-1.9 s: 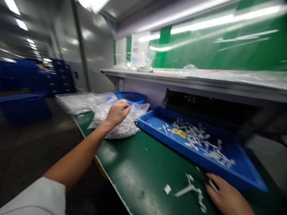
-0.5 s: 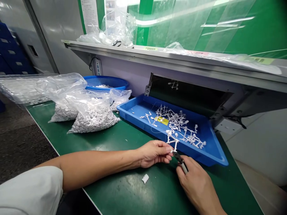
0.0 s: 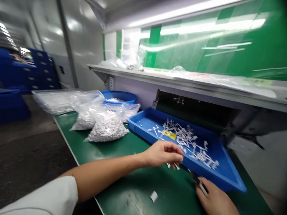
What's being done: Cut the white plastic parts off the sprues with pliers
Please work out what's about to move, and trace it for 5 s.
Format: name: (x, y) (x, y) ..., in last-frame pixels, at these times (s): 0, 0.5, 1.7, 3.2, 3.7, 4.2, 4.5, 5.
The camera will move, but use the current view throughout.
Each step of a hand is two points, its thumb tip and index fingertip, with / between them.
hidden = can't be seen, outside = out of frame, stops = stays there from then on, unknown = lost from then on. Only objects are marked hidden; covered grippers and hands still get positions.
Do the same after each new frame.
cutting pliers: (197, 181) hidden (190, 182) (184, 182) (189, 185) outside (207, 189) (181, 178)
white plastic sprue: (174, 165) (171, 162) (184, 161) (182, 166) (190, 173) outside hidden hidden
white plastic sprue: (155, 130) (155, 130) (155, 130) (155, 130) (156, 129) (162, 131) (171, 151) (173, 155)
small white plastic part: hidden hidden (178, 169) (144, 180) stops
left hand: (182, 154)/(180, 152) (147, 116)/(148, 116) (177, 171)/(182, 172) (145, 174)/(142, 169) (154, 132)/(154, 128) (165, 142)/(165, 145) (172, 164)/(174, 167) (170, 164)/(176, 167)

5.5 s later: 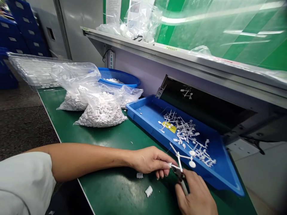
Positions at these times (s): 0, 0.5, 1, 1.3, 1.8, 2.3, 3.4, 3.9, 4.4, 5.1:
cutting pliers: (180, 178) (181, 178) (175, 182) (186, 179) (184, 179) (177, 177) (175, 178) (181, 177) (182, 176) (203, 178)
white plastic sprue: (180, 158) (181, 159) (163, 147) (150, 132) (148, 138) (171, 153) (171, 155) (172, 159) (170, 156) hidden
small white plastic part: (170, 165) (170, 166) (166, 169) (154, 163) (143, 157) (143, 157) (143, 157) (143, 157) (143, 157) hidden
left hand: (175, 167)/(181, 168) (175, 168)/(181, 169) (169, 170)/(175, 171) (156, 162)/(160, 154) (142, 146)/(144, 141) (171, 174)/(172, 167) (171, 177)/(172, 170) (171, 159)/(172, 154) (155, 99)/(154, 101) (175, 171)/(169, 164)
right hand: (180, 183)/(179, 172) (181, 183)/(179, 172) (177, 185)/(173, 186) (186, 182)/(182, 179) (183, 182)/(180, 176) (178, 182)/(175, 173) (176, 183)/(173, 180) (182, 183)/(178, 180) (184, 183)/(180, 178) (203, 180)/(197, 180)

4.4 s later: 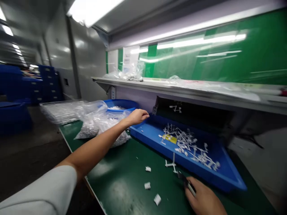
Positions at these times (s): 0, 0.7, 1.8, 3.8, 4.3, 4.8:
cutting pliers: (187, 182) (203, 178) (187, 181) (191, 182) (201, 185) (194, 182)
white plastic sprue: (173, 164) hidden (186, 161) (163, 171) hidden hidden
left hand: (149, 117)/(149, 119) (175, 174)/(170, 169) (176, 163)/(177, 164) (153, 168)/(159, 160) unknown
right hand: (189, 188)/(186, 186) (202, 180)/(199, 183) (190, 186)/(186, 179) (190, 184)/(187, 182) (199, 184)/(196, 184) (200, 188)/(198, 190)

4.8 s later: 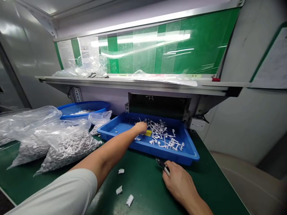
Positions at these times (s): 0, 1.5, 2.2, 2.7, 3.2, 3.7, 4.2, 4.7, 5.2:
cutting pliers: (163, 167) (158, 174) (164, 168) (161, 169) (158, 171) (154, 173) (152, 175) stops
white plastic sprue: hidden (160, 155) (109, 149) (109, 149) (118, 142) (145, 157) (144, 157) (145, 157) (146, 159)
left hand: (151, 130)/(148, 127) (146, 164)/(145, 161) (144, 155)/(147, 153) (74, 125)/(81, 122) (114, 151)/(114, 153) (137, 168)/(141, 167) (137, 168)/(141, 168) (136, 168)/(141, 168) (137, 171)/(141, 170)
right hand: (167, 171)/(167, 173) (155, 175)/(153, 170) (157, 168)/(158, 170) unknown

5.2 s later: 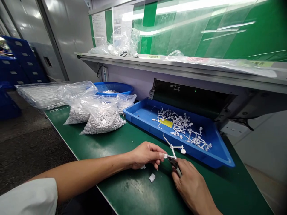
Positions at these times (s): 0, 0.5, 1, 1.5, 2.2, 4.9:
cutting pliers: (175, 165) (181, 161) (185, 162) (186, 161) (181, 163) hidden
white plastic sprue: (173, 149) (162, 159) (165, 156) (163, 154) (174, 144) hidden
small white plastic part: (165, 156) (148, 149) (143, 148) stops
left hand: (166, 157)/(167, 157) (151, 149)/(153, 149) (168, 178)/(158, 174) (160, 166)/(160, 165) (171, 154)/(173, 153) (147, 91)/(145, 89)
right hand: (176, 169)/(173, 166) (180, 164)/(181, 170) (187, 165)/(188, 170) (188, 164)/(190, 170) (182, 165)/(178, 159) unknown

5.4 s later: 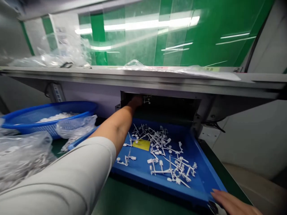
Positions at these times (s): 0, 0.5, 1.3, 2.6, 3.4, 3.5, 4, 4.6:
white plastic sprue: (152, 114) (171, 145) outside (100, 203) outside outside outside outside

